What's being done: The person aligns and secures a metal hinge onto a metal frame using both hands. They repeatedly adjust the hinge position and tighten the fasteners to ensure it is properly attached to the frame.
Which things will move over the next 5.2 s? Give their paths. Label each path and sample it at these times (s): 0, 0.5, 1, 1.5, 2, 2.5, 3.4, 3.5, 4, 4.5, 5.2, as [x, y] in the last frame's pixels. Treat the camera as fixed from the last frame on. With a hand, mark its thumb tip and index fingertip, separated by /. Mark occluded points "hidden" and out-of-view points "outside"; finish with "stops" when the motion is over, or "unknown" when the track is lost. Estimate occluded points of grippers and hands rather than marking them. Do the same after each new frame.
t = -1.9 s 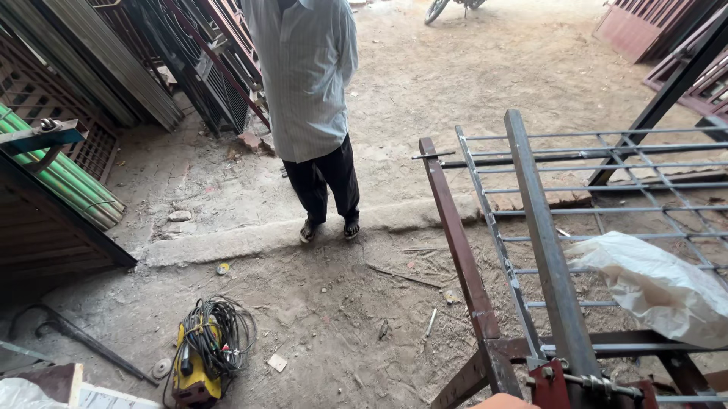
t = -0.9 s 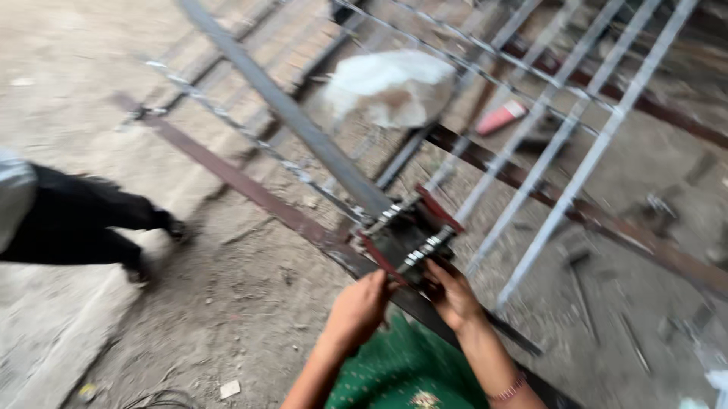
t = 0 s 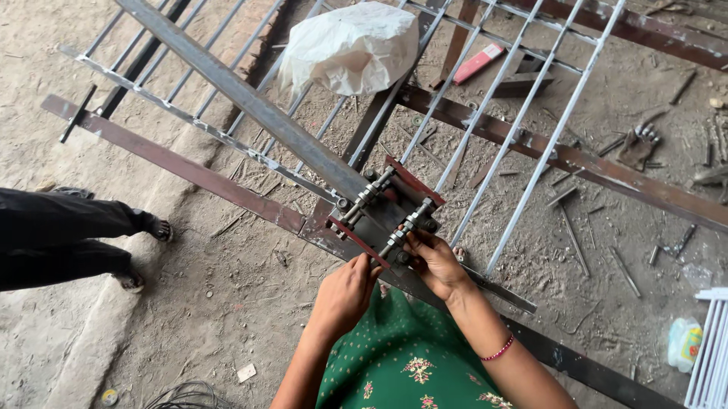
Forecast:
threaded steel bolt with nuts: [405, 227] [365, 221] [354, 232] [351, 240] [336, 229] [330, 207] [332, 186] [331, 188] [328, 202] [323, 209] [322, 208]
left hand: [380, 270]/[368, 267] [336, 262]/[324, 261] [325, 274]/[310, 279] [323, 281]/[307, 288] [303, 269]/[291, 275] [299, 243]/[287, 248] [301, 220]/[288, 225] [301, 220]/[287, 225] [298, 237]/[284, 242] [293, 245]/[279, 249] [288, 248]/[277, 253]
right hand: [412, 238]/[404, 230] [371, 232]/[363, 224] [365, 243]/[359, 240] [365, 245]/[363, 248] [348, 240]/[348, 236] [343, 215]/[342, 216] [342, 197]/[341, 199] [341, 197]/[340, 199] [339, 210]/[338, 211] [334, 216]/[334, 220] [331, 217]/[330, 219]

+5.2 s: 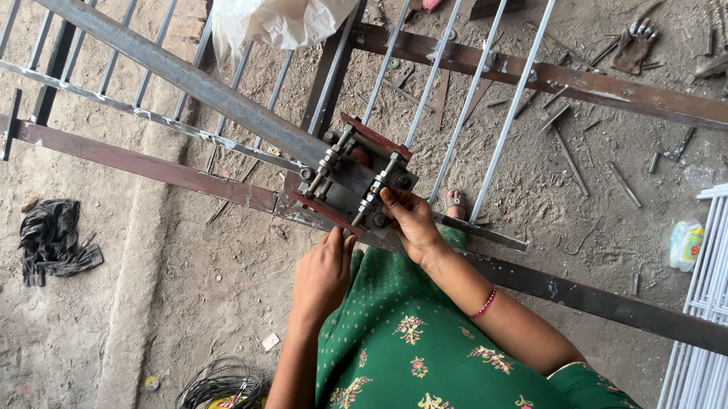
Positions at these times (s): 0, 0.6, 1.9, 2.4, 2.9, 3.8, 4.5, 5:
threaded steel bolt with nuts: [375, 189] [360, 201] [364, 223] [359, 218] [361, 226] [360, 240] [368, 238] [370, 235]
left hand: [352, 240]/[339, 246] [338, 250]/[328, 253] [338, 273]/[328, 262] [334, 270]/[328, 260] [336, 279]/[331, 271] [334, 297]/[325, 290] [345, 295]/[338, 287] [346, 290]/[341, 278]
right hand: [385, 196]/[383, 198] [372, 207]/[369, 206] [375, 227]/[369, 223] [372, 228]/[367, 222] [372, 235]/[366, 229] [370, 250]/[364, 244] [379, 248]/[374, 244] [381, 245]/[376, 241]

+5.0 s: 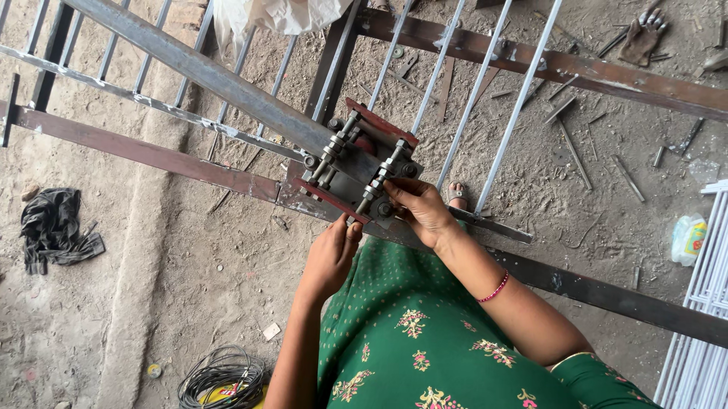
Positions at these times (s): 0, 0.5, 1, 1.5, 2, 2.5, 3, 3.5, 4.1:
threaded steel bolt with nuts: [380, 177] [394, 185] [402, 184] [409, 184] [415, 180] [419, 137] [416, 103] [422, 119] [410, 140]
left hand: [357, 226]/[352, 220] [371, 235]/[364, 226] [375, 233]/[375, 245] [380, 228]/[383, 250] [391, 231]/[381, 224] [390, 184]/[379, 178] [397, 163]/[383, 151] [397, 172]/[385, 159] [389, 187]/[377, 172]
right hand: [390, 187]/[385, 185] [404, 192]/[403, 193] [411, 196]/[404, 190] [419, 198]/[410, 191] [422, 191]/[416, 189] [444, 159]/[439, 139] [425, 100]/[409, 86] [432, 117]/[420, 108] [423, 135]/[413, 124]

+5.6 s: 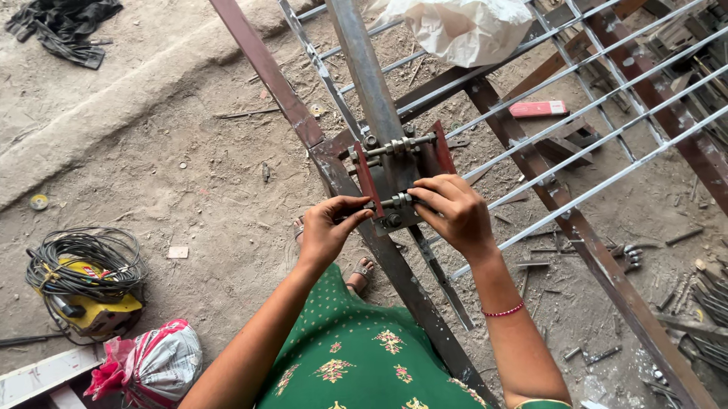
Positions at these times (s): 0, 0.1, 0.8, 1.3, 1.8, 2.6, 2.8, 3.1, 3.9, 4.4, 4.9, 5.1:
threaded steel bolt with nuts: [407, 198] [407, 198] [409, 195] [411, 192] [413, 193] [411, 185] [412, 184] [410, 181] [420, 176] stops
left hand: [368, 213]/[368, 199] [367, 212]/[367, 199] [369, 211]/[369, 197] [372, 211]/[370, 196] [374, 210]/[373, 195] [372, 203]/[371, 189] [371, 202]/[371, 188] [371, 197]/[371, 184] [376, 194]/[378, 179] stops
right hand: [417, 204]/[415, 191] [416, 203]/[413, 190] [417, 198]/[418, 190] [419, 196]/[419, 187] [422, 197]/[423, 186] [422, 190]/[421, 179] [422, 189]/[421, 179] [427, 189]/[425, 166] [438, 193]/[430, 170] [432, 193]/[430, 165] [430, 205]/[426, 164] [433, 194]/[427, 154]

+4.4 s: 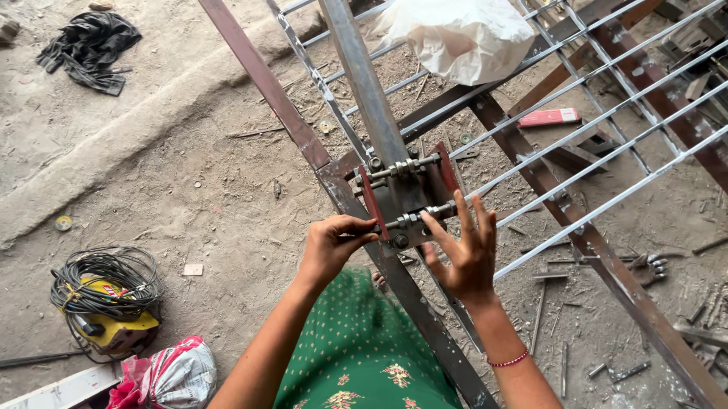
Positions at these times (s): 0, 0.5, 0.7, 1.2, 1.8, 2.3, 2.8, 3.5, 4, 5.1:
threaded steel bolt with nuts: [417, 216] [416, 214] [415, 216] [420, 214] [403, 199] [393, 198] [394, 195] [398, 193] [388, 197] [342, 182]
left hand: [372, 237]/[372, 222] [372, 235]/[373, 220] [375, 235]/[375, 220] [376, 231]/[375, 217] [361, 219]/[362, 206] [357, 217]/[357, 202] [357, 215]/[356, 199] [356, 216]/[356, 200] [346, 216]/[346, 204] [297, 199]/[300, 191]
right hand: [427, 240]/[425, 211] [424, 255]/[421, 209] [426, 245]/[421, 199] [421, 237]/[418, 191] [411, 222]/[408, 183] [395, 220]/[397, 175] [397, 220]/[395, 180] [400, 213]/[401, 185] [379, 220]/[389, 190] [345, 193]/[347, 196]

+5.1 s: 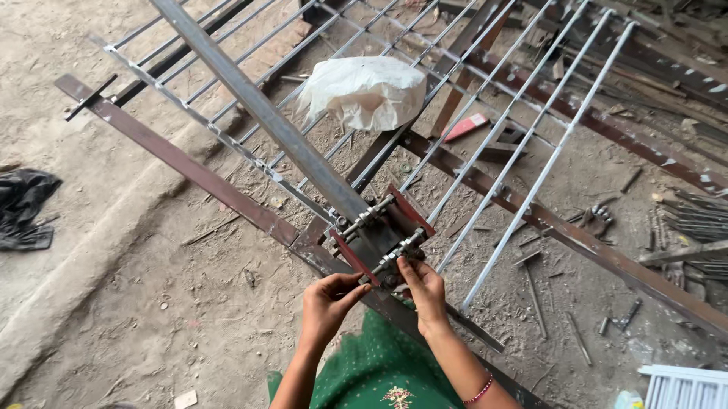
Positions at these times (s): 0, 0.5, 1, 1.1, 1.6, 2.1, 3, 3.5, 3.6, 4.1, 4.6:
left hand: [365, 287]/[361, 277] [371, 279]/[366, 270] stops
right hand: [403, 262]/[401, 263] [402, 253]/[397, 254] [403, 249]/[400, 253] [405, 253]/[403, 253] [409, 252]/[415, 258] [404, 250]/[408, 263] [399, 251]/[395, 251] [400, 253]/[396, 254] [399, 252]/[394, 253] [397, 258]/[391, 255] [400, 264]/[408, 272]

